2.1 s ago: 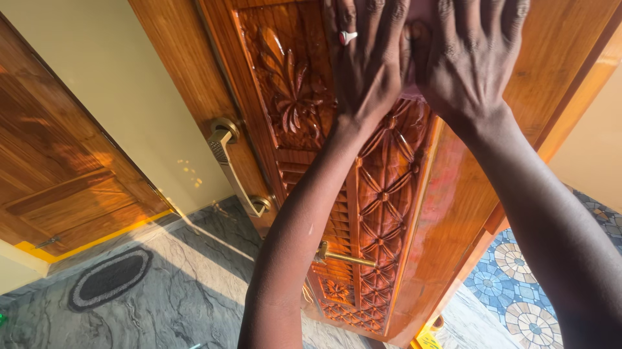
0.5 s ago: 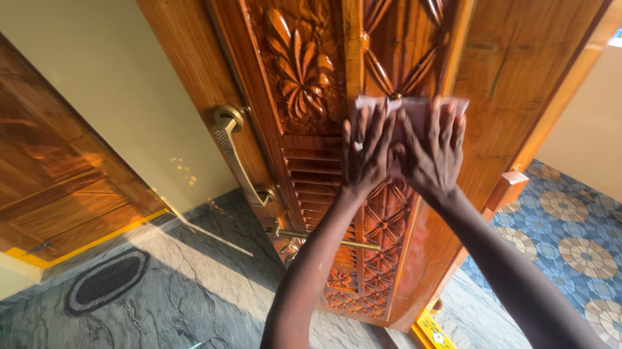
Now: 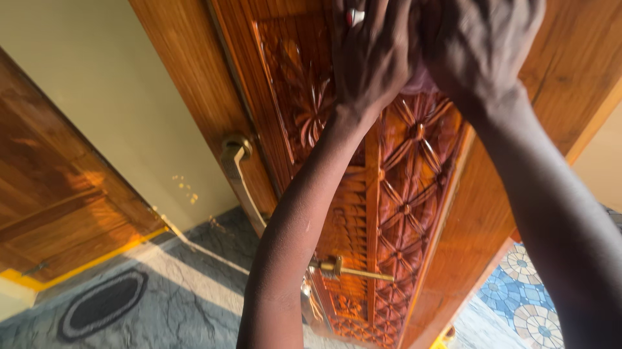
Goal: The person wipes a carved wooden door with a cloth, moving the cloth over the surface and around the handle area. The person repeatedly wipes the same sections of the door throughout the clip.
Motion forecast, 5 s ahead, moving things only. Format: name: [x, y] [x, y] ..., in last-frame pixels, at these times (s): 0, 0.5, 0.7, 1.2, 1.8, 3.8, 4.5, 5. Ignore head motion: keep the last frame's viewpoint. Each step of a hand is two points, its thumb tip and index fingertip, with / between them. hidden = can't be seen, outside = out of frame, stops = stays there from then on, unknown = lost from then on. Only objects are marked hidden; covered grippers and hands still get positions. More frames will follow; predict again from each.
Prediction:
pale pink cloth: [420, 44] [415, 30] [421, 34] [420, 191] [476, 197] [607, 19] [431, 242] [373, 226]
left hand: [391, 25]/outside [394, 6]/outside [402, 54]/[398, 9] [414, 207]/[405, 184] [473, 219]/[470, 194] [600, 40]/outside [429, 259]/[418, 242] [359, 244]/[337, 233]

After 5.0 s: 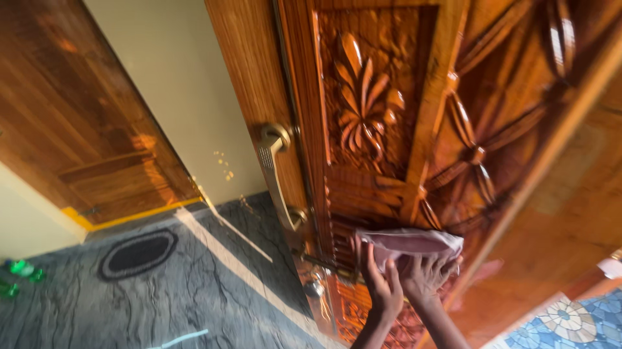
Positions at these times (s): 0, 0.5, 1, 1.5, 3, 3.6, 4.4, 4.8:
pale pink cloth: [406, 247] [404, 246] [321, 189] [342, 197] [362, 191] [267, 182] [412, 249] [348, 196]
left hand: [388, 262]/[367, 244] [391, 273]/[379, 245] [320, 222]/[295, 203] [354, 231]/[332, 200] [379, 215]/[361, 193] [331, 214]/[313, 197] [401, 280]/[411, 252] [348, 226]/[326, 198]
right hand: [402, 257]/[420, 240] [384, 254]/[397, 238] [305, 211]/[300, 189] [339, 215]/[350, 195] [379, 214]/[382, 187] [286, 201]/[271, 177] [405, 266]/[423, 245] [342, 215]/[345, 191]

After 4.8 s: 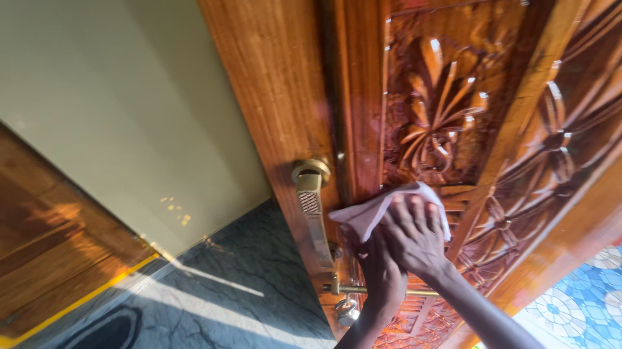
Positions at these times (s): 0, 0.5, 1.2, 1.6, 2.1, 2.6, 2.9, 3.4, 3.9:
pale pink cloth: [389, 213] [305, 224] [403, 217] [450, 218] [372, 200] [411, 198] [472, 197] outside outside
left hand: [398, 246]/[371, 225] [368, 254]/[328, 238] [435, 240]/[407, 211] [447, 245]/[438, 211] [371, 213]/[348, 194] [410, 216]/[408, 192] [476, 214]/[473, 188] [621, 226]/[616, 198] outside
right hand: [386, 235]/[384, 210] [309, 238]/[274, 226] [431, 229]/[445, 202] [444, 248]/[460, 232] [361, 222]/[357, 198] [414, 217]/[423, 191] [481, 219]/[490, 193] outside outside

